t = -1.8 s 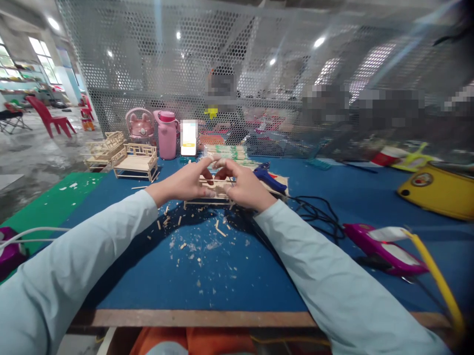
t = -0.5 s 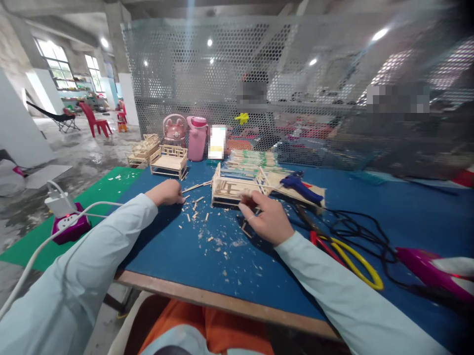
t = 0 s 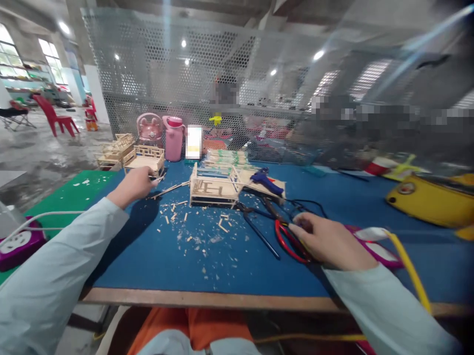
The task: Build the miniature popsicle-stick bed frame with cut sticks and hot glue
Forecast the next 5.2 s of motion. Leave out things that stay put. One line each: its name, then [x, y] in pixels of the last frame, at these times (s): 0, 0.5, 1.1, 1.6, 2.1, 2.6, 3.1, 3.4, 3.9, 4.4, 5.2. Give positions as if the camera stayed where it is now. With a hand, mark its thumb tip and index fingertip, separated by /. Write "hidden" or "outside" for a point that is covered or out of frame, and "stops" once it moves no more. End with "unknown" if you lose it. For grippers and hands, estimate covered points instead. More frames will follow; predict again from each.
blue-handled cutting pliers: [253, 219] [253, 219] [253, 219] [302, 187] [270, 211] [254, 220] [251, 226] [240, 227] [250, 218] hidden hidden
scissors with red and yellow handles: [285, 229] [290, 232] [292, 231] [296, 230] stops
short wooden stick: [157, 178] [222, 209] [223, 210] [232, 214] [248, 226] [230, 209] [230, 213] [226, 216] [220, 220] [219, 211] [217, 197]
left hand: [156, 181]/[153, 179] [234, 218]/[226, 224] [231, 221]/[220, 228] [233, 221]/[230, 229] [248, 232]/[243, 247] [235, 215]/[228, 230] [238, 220]/[233, 236] [228, 213]/[216, 236] [211, 194]/[233, 223] [206, 191]/[224, 222] [215, 200]/[219, 197]
right hand: [288, 225]/[293, 228] [291, 238]/[286, 224] [263, 231]/[264, 221] [301, 201]/[297, 207] [238, 243]/[227, 224] [279, 248]/[247, 212] [269, 248]/[239, 219] [254, 243]/[237, 217] [258, 232]/[264, 209] [215, 213]/[217, 216] [218, 192]/[225, 204]

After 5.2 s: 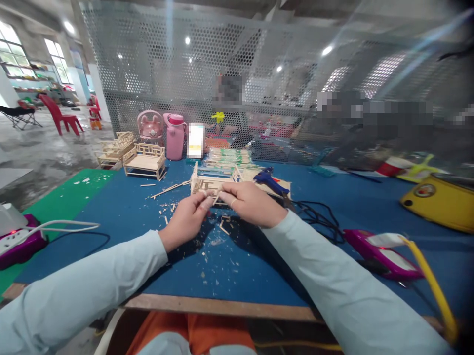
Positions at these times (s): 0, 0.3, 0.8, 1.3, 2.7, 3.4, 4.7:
blue-handled cutting pliers: hidden hidden [276, 220] [264, 214] [241, 219] [238, 230] [257, 236]
short wooden stick: [217, 196] [215, 206] [224, 214] [243, 250] [224, 218] hidden [217, 196]
left hand: [215, 200]/[219, 197] [219, 210]/[221, 217] [227, 219]/[227, 225] [256, 262]/[240, 269] [233, 224]/[229, 229] [231, 217]/[215, 244] [221, 202]/[214, 214]
right hand: [219, 192]/[225, 204] [231, 214]/[243, 217] [283, 232]/[283, 240] [255, 247]/[236, 224] [261, 242]/[233, 208] [251, 241]/[239, 213] [220, 195]/[219, 201]

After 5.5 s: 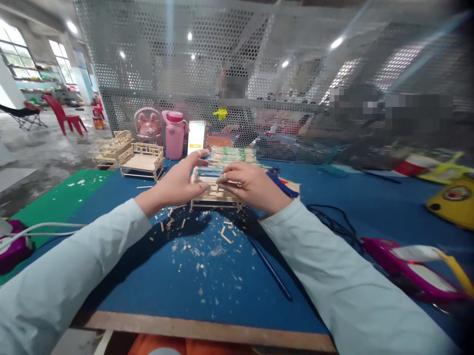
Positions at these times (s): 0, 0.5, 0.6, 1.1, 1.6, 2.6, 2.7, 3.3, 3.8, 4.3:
short wooden stick: [221, 183] [217, 183] [217, 183] [222, 183] [216, 181] [238, 233] [234, 234] [242, 244] stops
left hand: [206, 184]/[210, 153] [217, 193]/[226, 158] [220, 192]/[228, 162] [223, 192]/[228, 161] [219, 193]/[228, 165] [238, 238]/[227, 251] [235, 239]/[219, 251] [240, 248]/[224, 259] [243, 250]/[232, 261] [241, 250]/[228, 260]
right hand: [219, 184]/[218, 187] [220, 184]/[220, 189] [224, 185]/[218, 177] [229, 186]/[222, 164] [222, 185]/[216, 189] [250, 236]/[259, 235] [259, 221]/[264, 223] [266, 214]/[267, 227] [271, 213]/[279, 236] [250, 226]/[243, 218]

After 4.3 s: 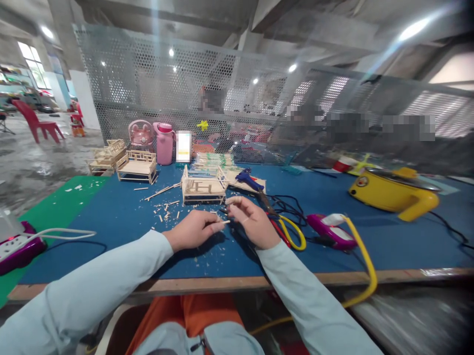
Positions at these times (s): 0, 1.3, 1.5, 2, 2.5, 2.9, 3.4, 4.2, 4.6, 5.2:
blue-handled cutting pliers: [240, 227] [257, 200] [247, 202] [259, 204] [242, 202] [236, 195] [224, 207] [228, 208] [230, 211] [226, 224]
short wooden stick: [225, 222] [213, 210] [214, 208] [217, 209] [212, 202] [213, 202] [218, 210] [212, 201] hidden hidden
left hand: [225, 225]/[216, 236] [222, 215]/[217, 219] [225, 217]/[221, 211] [217, 209]/[217, 219] [218, 202]/[215, 203] [221, 208]/[222, 212] [217, 215]/[214, 226] [212, 203]/[210, 216] [213, 205]/[212, 217] [218, 211]/[206, 232]
right hand: [230, 209]/[225, 204] [261, 214]/[260, 216] [256, 219]/[257, 230] [240, 233]/[230, 196] [235, 218]/[229, 203] [218, 201]/[217, 197] [222, 211]/[213, 204] [235, 221]/[221, 202] [240, 224]/[221, 204] [233, 232]/[219, 213]

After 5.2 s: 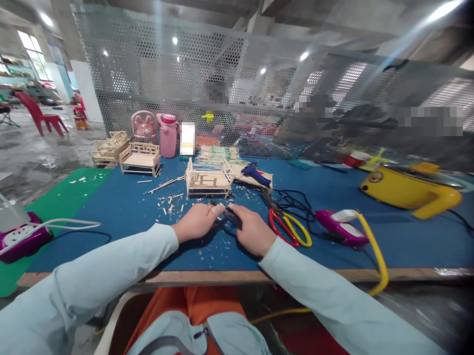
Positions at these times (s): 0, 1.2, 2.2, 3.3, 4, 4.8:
blue-handled cutting pliers: [232, 218] hidden [247, 207] stops
scissors with red and yellow handles: [284, 219] hidden [282, 216] [245, 218] [239, 223] [241, 226]
short wooden stick: hidden [214, 195] [219, 202] [221, 193] [223, 199] [221, 199]
left hand: [224, 205]/[211, 226] [216, 203]/[216, 216] [224, 205]/[216, 217] [220, 191]/[217, 210] [223, 197]/[220, 215] [226, 195]/[224, 215]
right hand: [238, 226]/[224, 207] [213, 192]/[213, 197] [286, 224]/[286, 213] [238, 219]/[230, 215] [233, 216]/[229, 229] [234, 222]/[221, 218]

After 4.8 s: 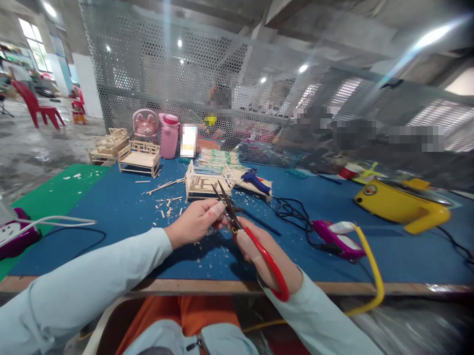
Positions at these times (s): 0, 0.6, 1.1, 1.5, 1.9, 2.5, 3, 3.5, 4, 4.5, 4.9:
scissors with red and yellow handles: [246, 237] [246, 238] [250, 241] [286, 230] [303, 225] stops
short wooden stick: [224, 205] [222, 206] [220, 206] [219, 206] [221, 200] [214, 180] [214, 177] [223, 178] [219, 179] [216, 179] [211, 178]
left hand: [229, 202]/[225, 222] [228, 214]/[223, 226] [231, 221]/[221, 233] [222, 208]/[219, 219] [220, 202]/[215, 214] [205, 183]/[210, 157] [212, 184]/[221, 160] [214, 184]/[220, 160] [213, 185]/[220, 160] [213, 184]/[220, 156] [210, 187]/[221, 156]
right hand: [237, 231]/[222, 225] [231, 239]/[232, 232] [242, 244]/[234, 241] [281, 232]/[285, 228] [230, 201]/[225, 200] [216, 180]/[216, 184] [220, 178]/[219, 182] [231, 182]/[227, 171] [224, 186]/[221, 174] [215, 180]/[213, 168] [214, 179]/[211, 168]

